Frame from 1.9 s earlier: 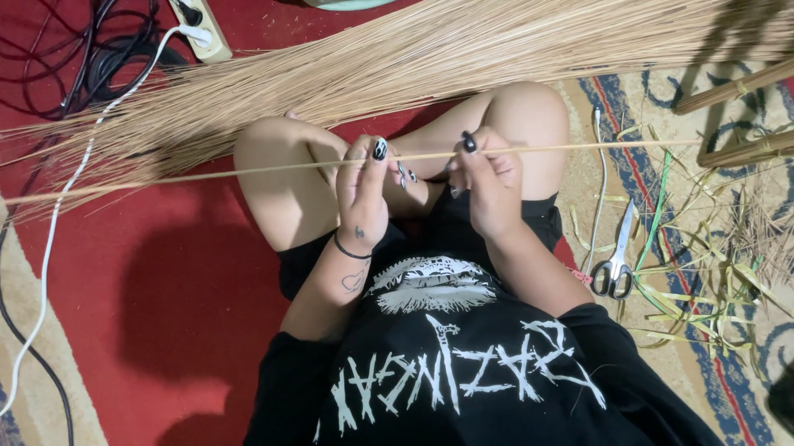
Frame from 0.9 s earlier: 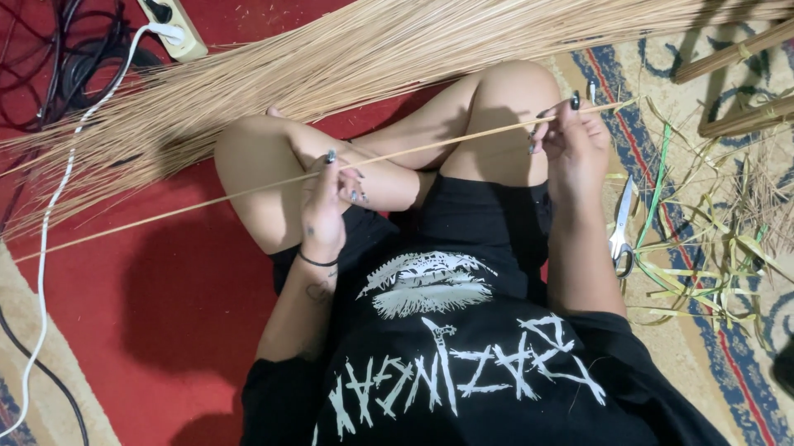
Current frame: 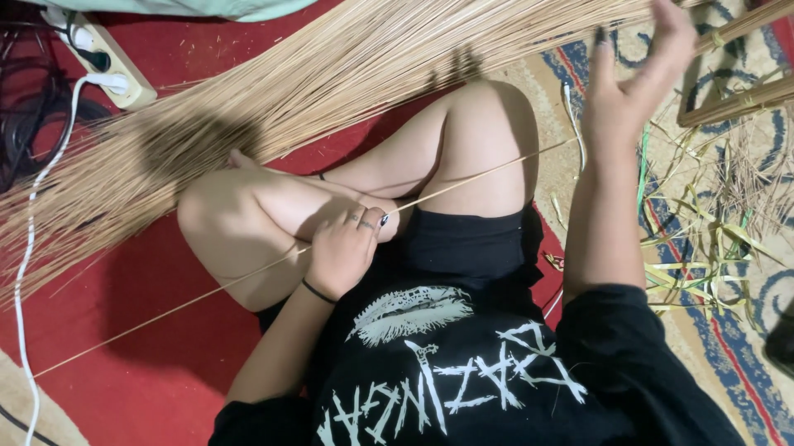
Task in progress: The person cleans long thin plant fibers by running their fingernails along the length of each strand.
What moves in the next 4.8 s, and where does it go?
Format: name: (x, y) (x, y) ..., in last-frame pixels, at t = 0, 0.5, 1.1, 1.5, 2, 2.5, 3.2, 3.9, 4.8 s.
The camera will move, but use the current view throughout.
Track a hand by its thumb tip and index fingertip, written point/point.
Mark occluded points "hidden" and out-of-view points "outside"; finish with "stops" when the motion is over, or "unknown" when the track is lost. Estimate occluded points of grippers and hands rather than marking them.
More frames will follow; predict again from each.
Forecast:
long thin plant fiber strand: (306, 249) (341, 256) (328, 269) (309, 297) stops
long thin plant fiber strand: hidden hidden (378, 38) (367, 263) (337, 336) (210, 404) (257, 406) outside outside
left hand: (376, 228)/(375, 219) (385, 226)/(373, 207) (378, 226)/(369, 204) (326, 274)/(361, 234) (111, 423)/(74, 437) (310, 368)/(325, 353) (236, 441)/(274, 401) (398, 403)/(405, 391) (415, 388)/(418, 387)
right hand: (611, 33)/outside (425, 64)/(410, 49) (393, 31)/(376, 29) (378, 272)/(374, 258) (683, 258)/(685, 258) (440, 278)/(445, 285) (612, 297)/(550, 281) (447, 375)/(446, 348) (460, 336)/(457, 355)

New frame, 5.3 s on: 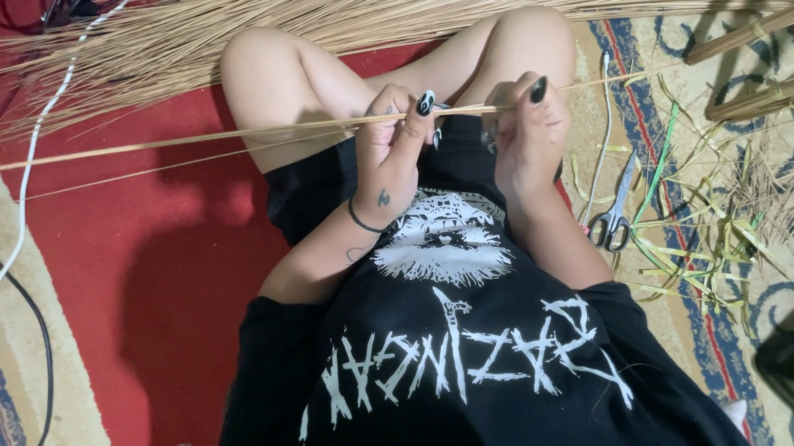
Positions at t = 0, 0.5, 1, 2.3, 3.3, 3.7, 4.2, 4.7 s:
long thin plant fiber strand: (258, 131) (284, 120) (290, 128) (402, 118) (372, 102) (320, 103) (395, 109) (444, 71)
left hand: (424, 104)/(423, 133) (394, 99)/(432, 131) (419, 101)/(417, 149) (381, 102)/(410, 138) (334, 96)/(373, 114) (327, 101)/(346, 111) (366, 115)/(384, 102) (246, 86)/(281, 107)
right hand: (531, 94)/(510, 120) (527, 90)/(509, 141) (485, 106)/(471, 129) (504, 92)/(488, 124) (545, 71)/(523, 103) (570, 88)/(542, 103) (547, 98)/(532, 125) (698, 48)/(659, 73)

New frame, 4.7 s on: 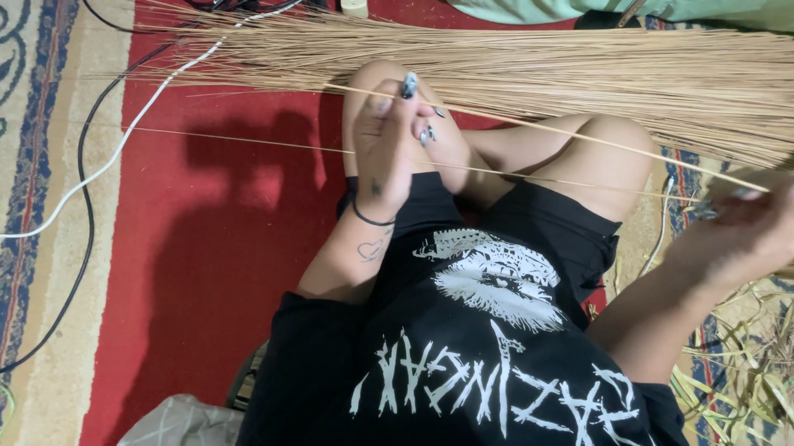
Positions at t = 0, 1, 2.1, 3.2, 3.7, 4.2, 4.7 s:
long thin plant fiber strand: (558, 130) (631, 175) (554, 162) (448, 137) (465, 118) (483, 122) (489, 106)
left hand: (407, 90)/(422, 115) (435, 143)/(472, 144) (440, 125)/(449, 147) (472, 125)/(472, 154) (439, 91)/(439, 121) (483, 111)/(481, 132) (481, 91)/(478, 124)
right hand: (775, 179)/(735, 190) (582, 142)/(563, 176) (571, 146)/(556, 173) (573, 147)/(544, 174) (621, 142)/(610, 157) (601, 137)/(579, 164) (642, 123)/(618, 143)

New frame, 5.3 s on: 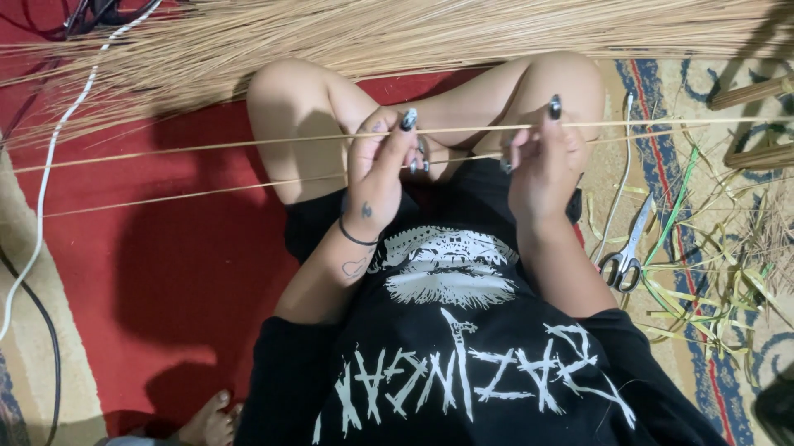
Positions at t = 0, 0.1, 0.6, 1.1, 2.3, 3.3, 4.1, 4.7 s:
long thin plant fiber strand: (391, 133) (369, 132) (332, 128) (289, 131) (293, 121) (338, 140) (399, 142) (334, 149)
left hand: (408, 120)/(419, 141) (398, 117)/(405, 139) (418, 113)/(421, 133) (414, 112)/(422, 136) (344, 106)/(367, 138) (393, 126)/(409, 148) (351, 119)/(375, 133) (406, 128)/(412, 156)
right hand: (549, 113)/(533, 135) (570, 104)/(556, 123) (505, 119)/(498, 142) (578, 105)/(550, 129) (585, 109)/(539, 150) (527, 127)/(503, 160) (531, 130)/(507, 161) (533, 125)/(523, 145)

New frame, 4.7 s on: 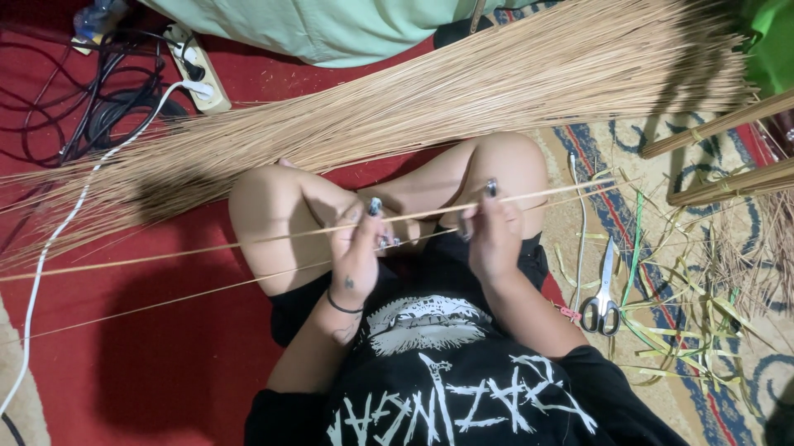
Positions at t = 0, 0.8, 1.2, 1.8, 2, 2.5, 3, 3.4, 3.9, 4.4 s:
long thin plant fiber strand: (310, 233) (230, 231) (233, 239) (261, 240) (282, 221) (330, 223) (380, 207) (400, 207) (423, 211) (466, 208)
left hand: (373, 208)/(381, 230) (366, 198)/(375, 224) (381, 203)/(384, 229) (380, 207)/(394, 228) (344, 204)/(358, 206) (368, 201)/(388, 230) (324, 195)/(347, 220) (326, 197)/(348, 218) (326, 209)/(333, 203) (291, 204)/(307, 217)
right hand: (484, 191)/(478, 209) (506, 182)/(493, 202) (461, 198)/(453, 216) (493, 187)/(472, 220) (522, 177)/(498, 208) (467, 194)/(463, 222) (500, 184)/(486, 211) (475, 191)/(471, 215) (473, 199)/(468, 222) (482, 194)/(479, 211)

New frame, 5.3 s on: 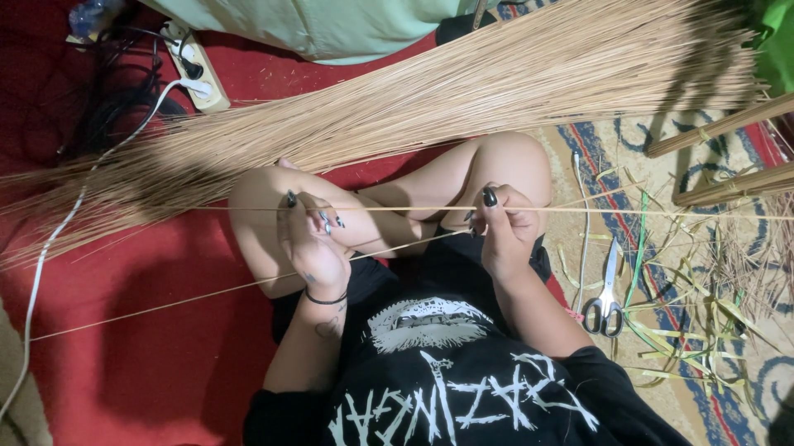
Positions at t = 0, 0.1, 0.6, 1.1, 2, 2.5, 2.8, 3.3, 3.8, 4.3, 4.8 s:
long thin plant fiber strand: (496, 208) (514, 219) (526, 214) (535, 214) (539, 195) (526, 217) (521, 220) (527, 219) (545, 220) (527, 205) (504, 225)
left hand: (296, 204)/(300, 204) (341, 201)/(355, 204) (341, 207)/(357, 217) (338, 206)/(357, 232) (336, 207)/(356, 234) (324, 204)/(348, 228) (344, 205)/(366, 233) (369, 213)/(386, 243) (354, 210)/(373, 236) (346, 207)/(365, 234) (366, 211)/(383, 241)
right hand: (488, 194)/(478, 219) (455, 204)/(450, 227) (471, 198)/(459, 226) (458, 203)/(445, 225) (496, 183)/(478, 205) (454, 208)/(440, 231) (441, 212)/(430, 235) (443, 211)/(438, 234) (451, 207)/(443, 234) (480, 197)/(467, 222) (437, 215)/(436, 241)

